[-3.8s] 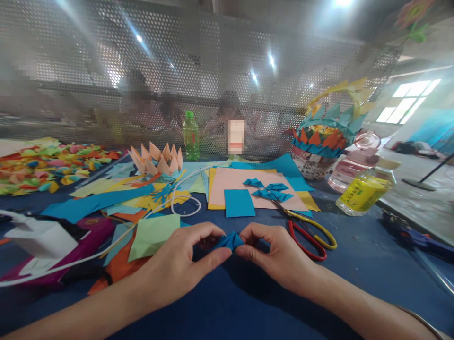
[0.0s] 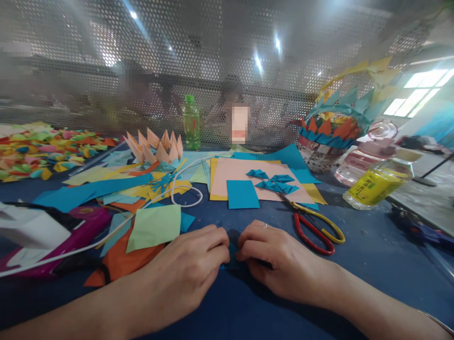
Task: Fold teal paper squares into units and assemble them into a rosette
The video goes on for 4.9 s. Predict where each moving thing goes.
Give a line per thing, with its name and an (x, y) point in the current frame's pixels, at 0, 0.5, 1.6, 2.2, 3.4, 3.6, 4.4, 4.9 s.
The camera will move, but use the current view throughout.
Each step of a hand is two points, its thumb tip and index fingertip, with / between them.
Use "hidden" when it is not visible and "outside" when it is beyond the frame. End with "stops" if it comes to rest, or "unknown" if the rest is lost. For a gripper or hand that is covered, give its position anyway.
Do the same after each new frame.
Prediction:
folded teal paper unit: (233, 257) (232, 256) (236, 254) (230, 253) (230, 255) (232, 252) (239, 249) (283, 169)
left hand: (213, 258)/(224, 274) (212, 257)/(224, 272) (213, 271)/(240, 270) (212, 261)/(237, 269) (235, 247)/(219, 268) (234, 247)/(217, 266) (233, 242)/(214, 260) (232, 241)/(213, 257)
right hand: (253, 257)/(237, 267) (252, 257)/(238, 265) (249, 256)/(250, 273) (237, 255)/(238, 250) (238, 242)/(234, 241) (235, 246)/(235, 254) (238, 244)/(244, 255) (288, 175)/(284, 175)

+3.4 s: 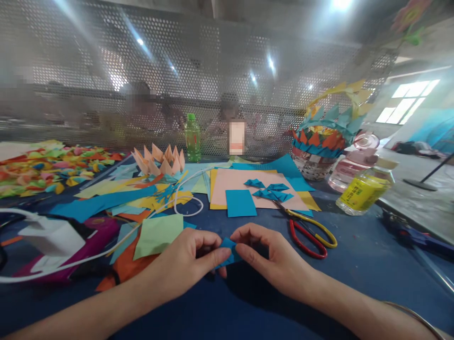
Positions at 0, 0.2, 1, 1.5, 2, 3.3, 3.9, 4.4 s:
folded teal paper unit: (228, 251) (229, 249) (234, 245) (276, 179) (273, 186) stops
teal paper square: (240, 203) (240, 203) (240, 203) (240, 203) (240, 203) (234, 200) (225, 236) (222, 224)
left hand: (233, 251)/(219, 272) (233, 251)/(218, 269) (232, 246)/(215, 263) (231, 245)/(214, 262) (231, 248)/(215, 263) (225, 243)/(213, 258) (225, 229)/(221, 233) (221, 224)/(218, 233)
right hand: (236, 246)/(233, 246) (234, 250)/(234, 258) (236, 248)/(242, 258) (282, 184)/(279, 184) (251, 207)/(250, 206) (244, 205)/(240, 207) (238, 213)/(243, 215) (233, 236)/(232, 226)

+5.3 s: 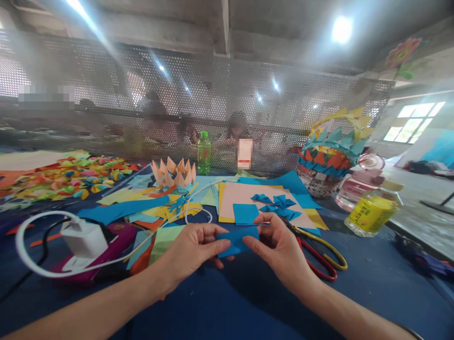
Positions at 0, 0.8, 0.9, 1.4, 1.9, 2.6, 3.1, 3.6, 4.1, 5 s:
teal paper square: (237, 241) (236, 250) (234, 251) (233, 248) (231, 243) (228, 239) (237, 233) (235, 232) (235, 245) (234, 254)
left hand: (236, 243)/(234, 243) (239, 263)/(236, 251) (239, 267)/(237, 254) (238, 264)/(237, 250) (236, 260)/(233, 247) (233, 251)/(227, 234) (231, 245)/(225, 231) (229, 248)/(228, 234) (235, 229)/(233, 234) (230, 255)/(234, 233)
right hand: (244, 235)/(253, 225) (241, 241)/(254, 261) (240, 244)/(254, 265) (236, 255)/(247, 266) (234, 257)/(237, 265) (242, 239)/(249, 252) (244, 238)/(249, 252) (248, 230)/(252, 247) (252, 235)/(251, 247) (247, 239)/(244, 250)

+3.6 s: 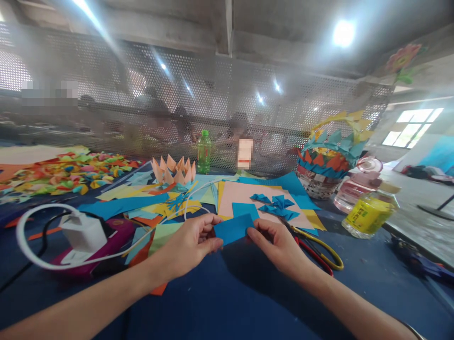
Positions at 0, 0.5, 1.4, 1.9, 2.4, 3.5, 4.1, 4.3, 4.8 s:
teal paper square: (234, 230) (234, 243) (233, 252) (228, 248) (229, 268) (229, 259) (229, 256) (229, 254) (233, 253)
left hand: (228, 245)/(226, 232) (234, 226)/(232, 232) (229, 253)/(233, 231) (224, 260)/(231, 229) (219, 261)/(234, 247) (210, 298)/(222, 310) (211, 291)/(238, 288) (213, 297)/(231, 297) (216, 280)/(234, 300)
right hand: (247, 228)/(250, 245) (251, 233)/(249, 245) (246, 237)/(242, 248) (252, 274)/(226, 268) (260, 280)/(243, 279) (236, 269)/(242, 270) (236, 267)/(243, 269) (236, 267)/(243, 269) (235, 274)/(240, 262)

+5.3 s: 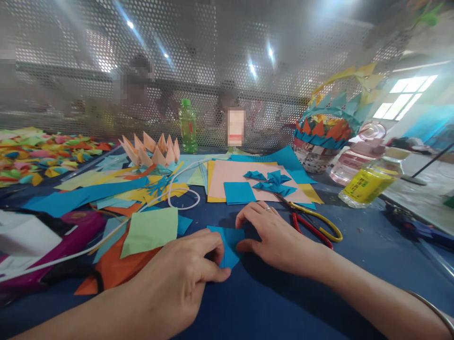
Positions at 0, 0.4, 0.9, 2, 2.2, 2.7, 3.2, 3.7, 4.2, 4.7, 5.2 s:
teal paper square: (228, 245) (221, 262) (225, 254) (225, 247) stops
left hand: (208, 266)/(223, 291) (192, 265)/(231, 266) (216, 254)/(218, 266) (212, 257)/(215, 260) (212, 256)/(218, 257) (213, 251)/(215, 243) (202, 243)/(212, 241) (198, 229)/(210, 232) (199, 284)/(219, 291) (191, 273)/(211, 264) (194, 262)/(213, 260)
right hand: (240, 245)/(241, 233) (249, 248)/(231, 264) (254, 257)/(233, 275) (248, 273)/(223, 290) (249, 277)/(225, 294) (253, 280)/(226, 296) (256, 276)/(223, 294) (257, 274)/(223, 292) (261, 275)/(227, 294) (253, 262)/(225, 273) (247, 229)/(232, 233)

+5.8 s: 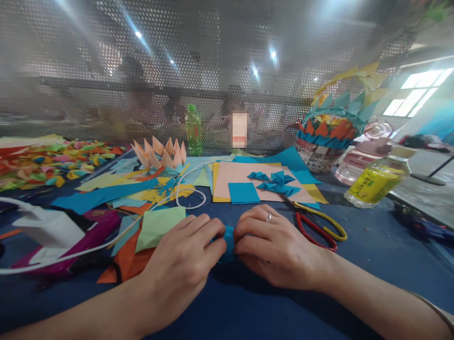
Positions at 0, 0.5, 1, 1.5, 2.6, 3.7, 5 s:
teal paper square: (229, 243) (231, 258) (234, 248) stops
left hand: (210, 240)/(219, 254) (216, 263)/(231, 268) (224, 250)/(223, 259) (225, 248)/(223, 255) (215, 253)/(223, 274) (232, 276)/(222, 270) (234, 267)/(225, 260)
right hand: (240, 246)/(239, 255) (249, 264)/(239, 258) (269, 244)/(243, 272) (268, 246)/(246, 277) (264, 252)/(239, 278) (267, 253)/(239, 274) (266, 244)/(233, 254)

